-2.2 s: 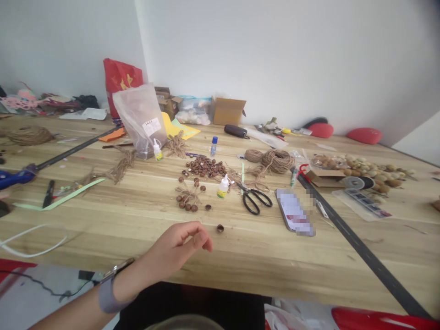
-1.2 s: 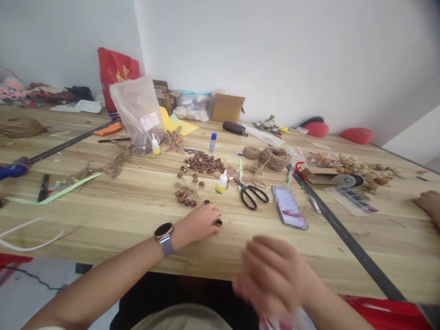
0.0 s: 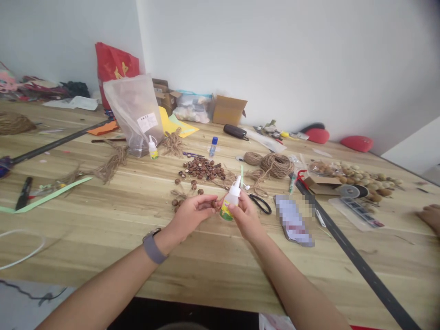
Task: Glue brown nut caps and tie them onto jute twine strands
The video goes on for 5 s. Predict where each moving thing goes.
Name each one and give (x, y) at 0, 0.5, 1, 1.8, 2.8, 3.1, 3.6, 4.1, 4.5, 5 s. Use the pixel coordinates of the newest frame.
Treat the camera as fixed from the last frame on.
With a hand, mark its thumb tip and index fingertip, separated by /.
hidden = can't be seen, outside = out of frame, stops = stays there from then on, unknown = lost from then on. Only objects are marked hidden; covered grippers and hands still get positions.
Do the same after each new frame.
brown nut cap: (217, 205) (218, 207) (211, 201) (212, 201) (219, 211) (220, 212) (221, 214) stops
white glue bottle with yellow-green label: (231, 201) (233, 204) (241, 192) (245, 192) (249, 197) stops
left hand: (219, 210)/(220, 197) (220, 207)/(221, 201) (211, 203)/(213, 195) (210, 203)/(213, 194) (217, 210)/(220, 208) (219, 212)/(221, 209) (220, 213)/(221, 211) stops
right hand: (227, 203)/(227, 197) (228, 209)/(228, 200) (244, 194)/(238, 187) (256, 192)/(251, 182) (251, 197)/(243, 190) (248, 199)/(241, 192) stops

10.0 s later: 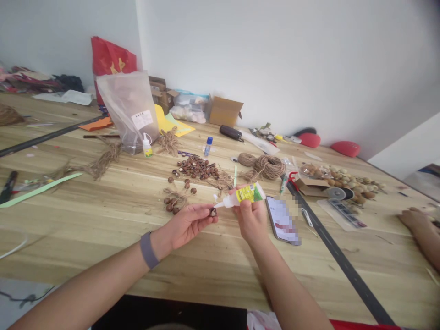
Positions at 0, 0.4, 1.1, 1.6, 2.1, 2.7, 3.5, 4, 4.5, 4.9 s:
white glue bottle with yellow-green label: (243, 195) (240, 198) (240, 196) (242, 196) (247, 194) (238, 200) (235, 204) stops
right hand: (240, 197)/(234, 190) (238, 199)/(234, 192) (239, 199)/(235, 192) (240, 197)/(236, 190) (246, 194)/(242, 186) (231, 204)/(232, 195) (225, 209)/(226, 197) stops

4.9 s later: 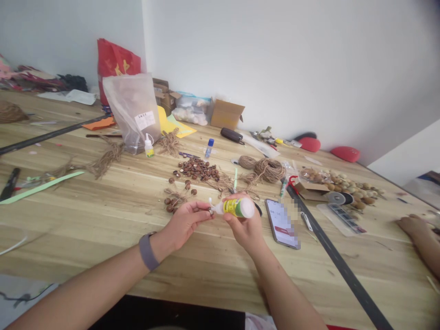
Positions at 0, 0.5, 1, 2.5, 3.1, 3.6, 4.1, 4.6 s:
white glue bottle with yellow-green label: (234, 207) (234, 208) (233, 208) (242, 201) stops
left hand: (214, 213)/(208, 207) (214, 214)/(209, 207) (210, 211)/(208, 205) (207, 209)/(209, 202) stops
right hand: (222, 212)/(226, 201) (222, 212)/(227, 201) (222, 215)/(226, 202) (237, 204)/(236, 194) stops

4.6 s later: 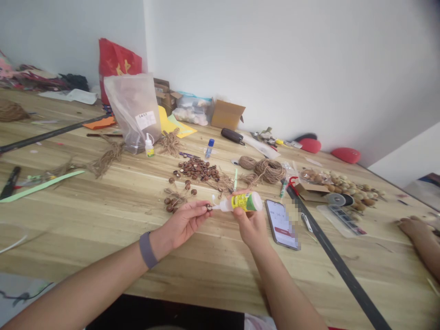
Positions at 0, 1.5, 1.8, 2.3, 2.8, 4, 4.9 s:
white glue bottle with yellow-green label: (240, 203) (238, 202) (238, 202) (238, 202) (239, 201) (232, 209) (240, 203)
left hand: (207, 209)/(207, 203) (211, 213)/(210, 206) (213, 215)/(211, 207) (213, 216)/(211, 208) (212, 215)/(207, 207) stops
right hand: (235, 207)/(234, 196) (236, 206)/(233, 196) (235, 206)/(233, 197) (234, 205)/(233, 196) (234, 202)/(234, 195) (219, 215)/(224, 202) (233, 210)/(233, 198)

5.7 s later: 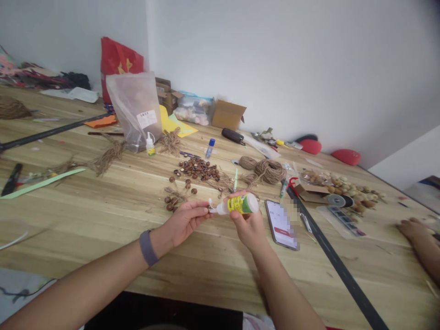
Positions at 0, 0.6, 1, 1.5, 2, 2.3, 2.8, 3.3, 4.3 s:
white glue bottle with yellow-green label: (236, 205) (237, 205) (238, 203) (240, 202) (243, 201) (242, 203) (242, 203) (240, 203) (242, 194)
right hand: (231, 210)/(229, 199) (230, 209)/(230, 199) (231, 208)/(232, 198) (234, 206)/(234, 196) (237, 205)/(237, 195) (238, 206)/(235, 196) (237, 207)/(234, 196) (238, 207)/(234, 196) (242, 193)/(245, 186)

